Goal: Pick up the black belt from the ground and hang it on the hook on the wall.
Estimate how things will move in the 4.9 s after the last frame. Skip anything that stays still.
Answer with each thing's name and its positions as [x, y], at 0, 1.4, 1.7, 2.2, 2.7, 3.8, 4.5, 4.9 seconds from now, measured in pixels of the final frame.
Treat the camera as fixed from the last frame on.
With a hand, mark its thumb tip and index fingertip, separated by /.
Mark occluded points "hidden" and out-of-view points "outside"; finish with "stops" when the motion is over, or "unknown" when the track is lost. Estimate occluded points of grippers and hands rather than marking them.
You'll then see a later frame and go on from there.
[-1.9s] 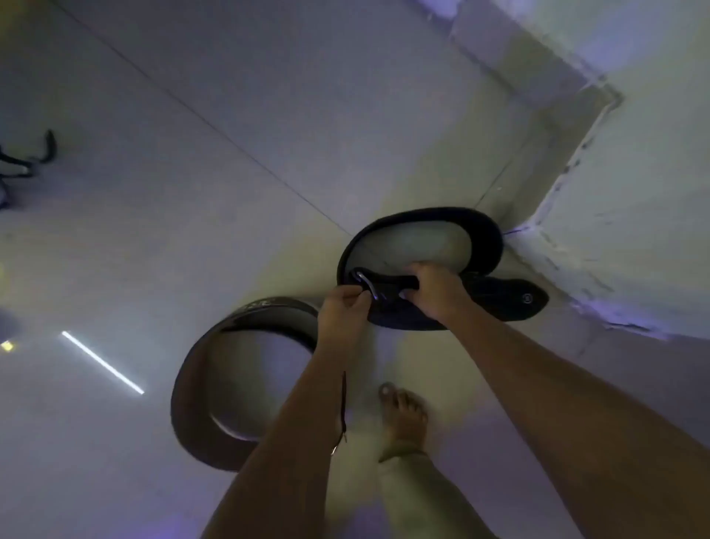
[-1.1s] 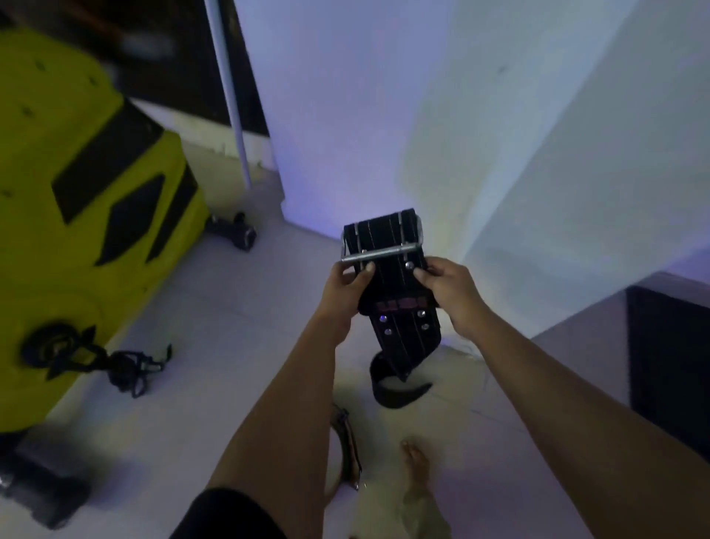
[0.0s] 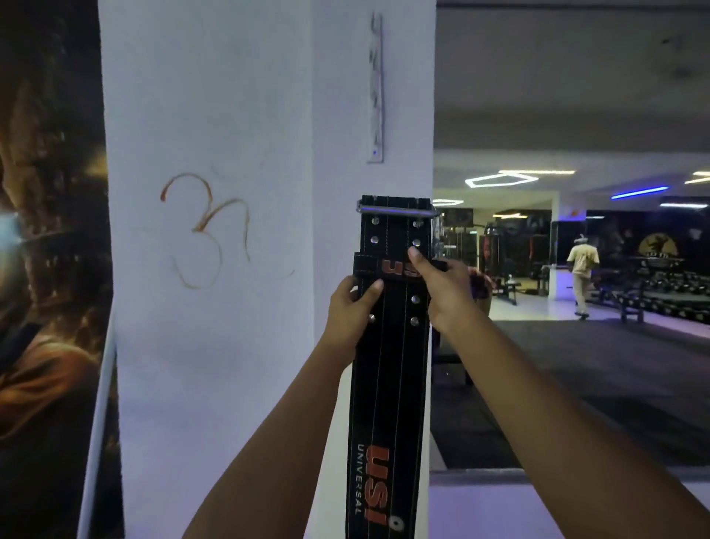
black USI weightlifting belt with red lettering: [386, 445] [414, 397] [412, 393] [419, 410] [436, 411] [427, 422] [423, 441] [426, 439]
left hand: [381, 282]/[381, 279] [414, 349]/[415, 346] [412, 345]/[416, 344] [411, 187]/[415, 202] [417, 180]/[408, 186] [410, 186]/[402, 191] [402, 189]/[379, 167] [391, 153]/[400, 159]
right hand: [405, 249]/[408, 266] [420, 190]/[435, 205] [432, 180]/[446, 195] [433, 200]/[431, 208] [438, 303]/[440, 292] [434, 226]/[433, 240] [434, 193]/[442, 218] [436, 199]/[442, 215]

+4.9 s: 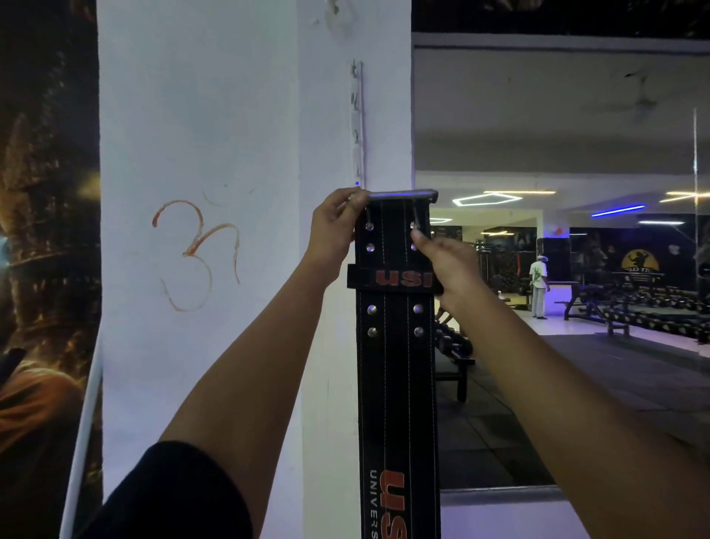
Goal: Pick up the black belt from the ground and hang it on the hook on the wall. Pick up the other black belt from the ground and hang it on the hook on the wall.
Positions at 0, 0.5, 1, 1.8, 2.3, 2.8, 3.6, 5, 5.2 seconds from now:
black USI weightlifting belt with red lettering: [398, 456] [377, 456] [327, 413] [361, 312] [356, 315] [347, 327] [322, 350] stops
left hand: [365, 193]/[372, 199] [343, 177]/[351, 200] [332, 186]/[340, 208] [340, 154]/[346, 168] [337, 172]/[337, 179] [341, 206]/[333, 204] [295, 394]/[295, 382] outside outside
right hand: [406, 233]/[412, 248] [399, 236]/[400, 225] [377, 194]/[372, 202] [373, 163]/[369, 163] [371, 174]/[368, 181] [369, 203]/[369, 214] [326, 386]/[324, 383] outside outside

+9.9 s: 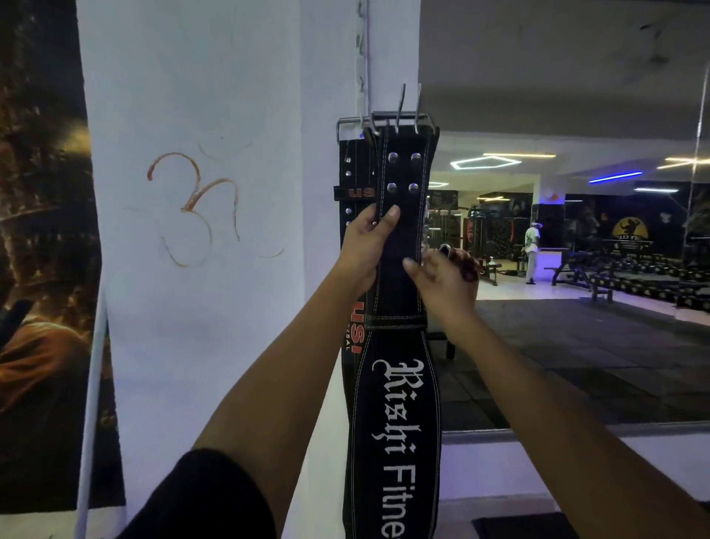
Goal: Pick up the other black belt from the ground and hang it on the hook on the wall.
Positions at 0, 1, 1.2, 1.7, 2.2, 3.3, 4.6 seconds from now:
black Rishi Fitness weightlifting belt with brown lining: [396, 406] [401, 398] [399, 395] [388, 400] [399, 379] [356, 241] [373, 265]
left hand: [397, 215]/[404, 209] [393, 214]/[400, 212] [393, 217]/[399, 213] [390, 218]/[390, 212] [382, 162]/[374, 172] [348, 84]/[355, 93] [357, 157]/[352, 141]
right hand: [405, 259]/[404, 260] [403, 297]/[414, 276] [410, 253]/[406, 252] [401, 157]/[399, 168] [403, 161]/[408, 161] [373, 87]/[373, 99] [373, 154]/[380, 144]

